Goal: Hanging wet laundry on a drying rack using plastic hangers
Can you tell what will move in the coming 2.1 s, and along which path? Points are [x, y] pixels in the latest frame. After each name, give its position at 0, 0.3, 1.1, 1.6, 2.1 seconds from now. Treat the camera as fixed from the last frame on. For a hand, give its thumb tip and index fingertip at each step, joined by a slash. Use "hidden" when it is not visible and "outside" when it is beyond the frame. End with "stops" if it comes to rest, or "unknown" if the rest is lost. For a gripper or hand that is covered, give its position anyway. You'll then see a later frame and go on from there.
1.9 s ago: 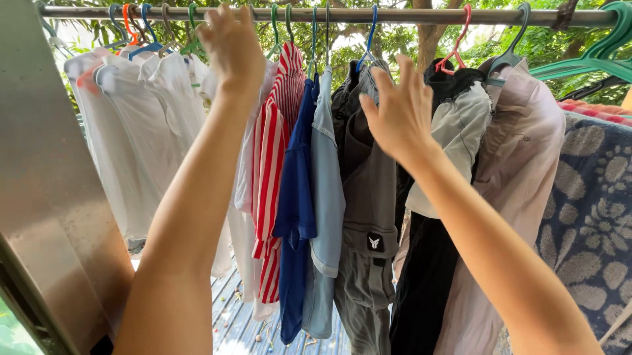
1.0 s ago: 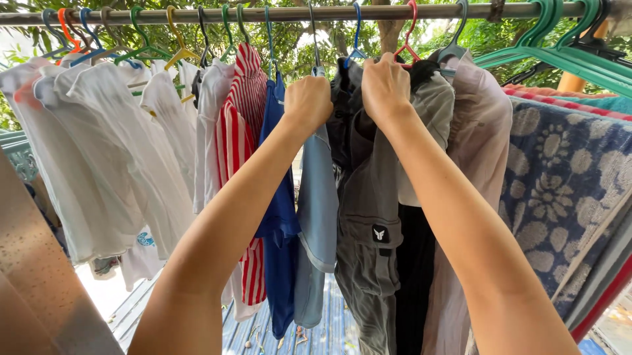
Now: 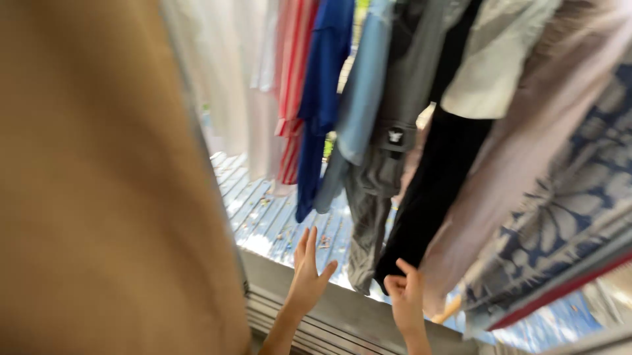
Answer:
metal-framed sliding window: hidden hidden [196, 185] [211, 179] [237, 221]
tan curtain: [99, 187] [99, 187] [70, 235] [73, 258] [73, 295]
left hand: [335, 260]/[316, 228] [262, 278]/[237, 258] [188, 286]/[187, 259] [229, 288]/[203, 258] outside/[226, 347]
right hand: [389, 278]/[399, 262] [307, 284]/[305, 268] [200, 260]/[218, 227] [217, 265]/[237, 230] [232, 295]/[250, 257]

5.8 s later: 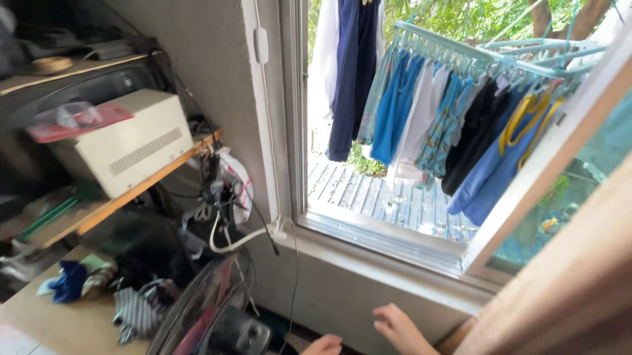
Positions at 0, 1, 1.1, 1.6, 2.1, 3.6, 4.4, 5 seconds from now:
long navy pants on hanger: [343, 84] [343, 84] [344, 75] [336, 92] [343, 61] [366, 179] [330, 32] [333, 44]
white long-sleeved shirt on hanger: [324, 54] [324, 54] [324, 54] [324, 54] [324, 54] [361, 46] [363, 44] [361, 36]
left hand: [341, 346]/[342, 339] outside outside outside outside [369, 169]/[365, 166] [346, 18]/[345, 18] outside
right hand: [377, 325]/[374, 315] [406, 34]/[401, 33] outside outside outside [379, 76]/[362, 65] [388, 79]/[388, 82] [390, 82]/[389, 82]

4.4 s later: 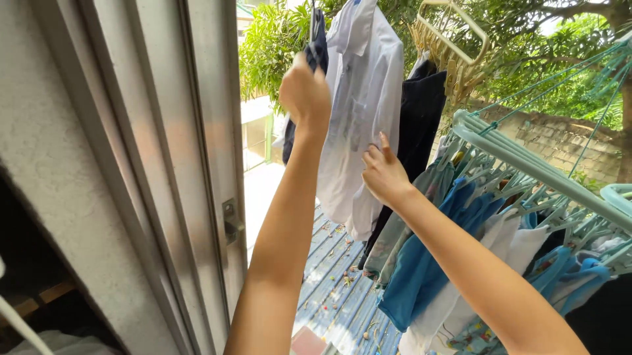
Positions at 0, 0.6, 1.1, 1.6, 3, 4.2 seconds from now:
long navy pants on hanger: [304, 89] [324, 107] [297, 66] [289, 89] stops
white long-sleeved shirt on hanger: [357, 118] [358, 108] [316, 83] stops
yellow clip hanger: [449, 47] [449, 47] [449, 47] [446, 33] [390, 38] [386, 50]
small black pants: [417, 133] [417, 133] [417, 133] [417, 133] [356, 108] [311, 93]
small white tank top: [377, 64] [377, 64] [377, 64] [377, 64] [377, 64] [351, 76]
left hand: [313, 71]/[312, 71] [324, 3]/[328, 11] [321, 12]/outside unknown
right hand: [373, 174]/[373, 178] [372, 180]/[371, 178] [379, 112]/[363, 103] [496, 29]/[500, 38] [384, 12]/[383, 30] [430, 79]/[428, 80]

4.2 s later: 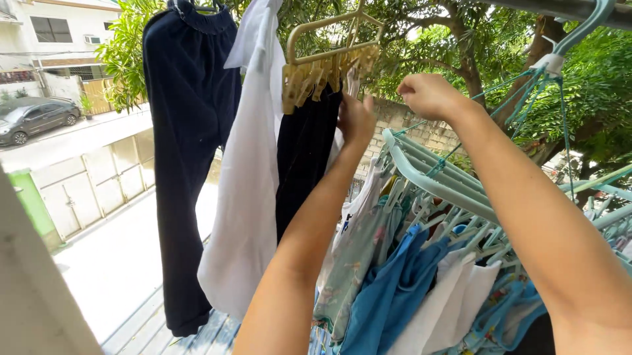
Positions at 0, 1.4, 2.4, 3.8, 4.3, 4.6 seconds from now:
yellow clip hanger: [331, 57] [324, 38] [344, 32] [341, 29] [339, 30] [304, 28]
small white tank top: [346, 123] [329, 192] [326, 194] [339, 193] [338, 195] [342, 159]
left hand: [368, 100]/[349, 87] [350, 110]/[345, 119] [363, 107]/[350, 111] [374, 93]/[365, 89] [372, 93]/[361, 81] [341, 106]/[348, 98]
right hand: [407, 97]/[400, 96] [405, 80]/[380, 66] [420, 81]/[403, 63] [398, 82]/[392, 68] [395, 84]/[382, 70] [392, 46]/[369, 39]

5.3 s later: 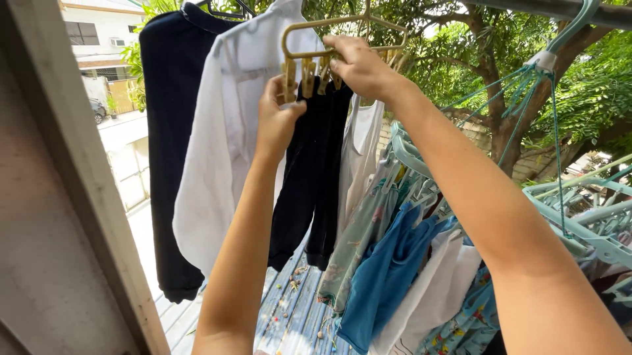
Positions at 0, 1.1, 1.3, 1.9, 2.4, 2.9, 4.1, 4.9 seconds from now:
yellow clip hanger: [343, 54] [353, 55] [355, 53] [359, 60] [356, 68] [358, 79] stops
small black pants: [311, 173] [322, 176] [319, 178] [317, 193] [327, 185] [322, 168] [420, 188] [420, 188]
teal clip rack with blue and white tops: [434, 168] [434, 168] [434, 168] [434, 168] [434, 168] [434, 168] [512, 184] [486, 172]
teal clip rack with yellow-trimmed tops: [585, 212] [585, 212] [585, 212] [585, 212] [585, 212] [585, 212] outside outside
left hand: [302, 103]/[297, 82] [322, 83]/[331, 77] [310, 95]/[310, 103] [325, 94]/[321, 104] [323, 81]/[319, 91] [308, 110]/[301, 89] [464, 183]/[448, 151] [451, 174]/[430, 141]
right hand: [334, 68]/[324, 43] [349, 54]/[339, 47] [351, 62]/[331, 50] [334, 51]/[321, 40] [326, 68]/[325, 72] [393, 96]/[385, 67] [579, 240]/[592, 228] [543, 210]/[534, 201]

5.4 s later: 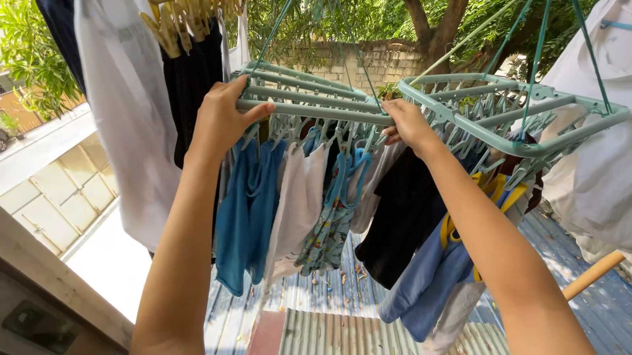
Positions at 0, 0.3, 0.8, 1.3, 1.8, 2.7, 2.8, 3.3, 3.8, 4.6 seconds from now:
teal clip rack with blue and white tops: [311, 97] [312, 89] [303, 81] [318, 88] [307, 84] [314, 90] [313, 92] [319, 94] stops
teal clip rack with yellow-trimmed tops: [513, 108] [513, 108] [484, 91] [500, 99] [492, 95] [496, 101] [495, 101] [505, 101] [506, 95] [506, 95]
left hand: [271, 107]/[244, 78] [274, 100]/[246, 65] [261, 97]/[233, 64] [275, 97]/[253, 67] [267, 94]/[243, 63] [261, 89]/[241, 62] [257, 90]/[239, 64] [248, 94]/[247, 78] [243, 113]/[229, 91] outside
right hand: [385, 104]/[383, 105] [401, 106]/[396, 106] [474, 119]/[493, 100] [430, 118]/[439, 114] [422, 120]/[437, 119] [440, 118]/[452, 109] [439, 111]/[448, 96] [400, 130]/[393, 108] [403, 142]/[411, 110] outside

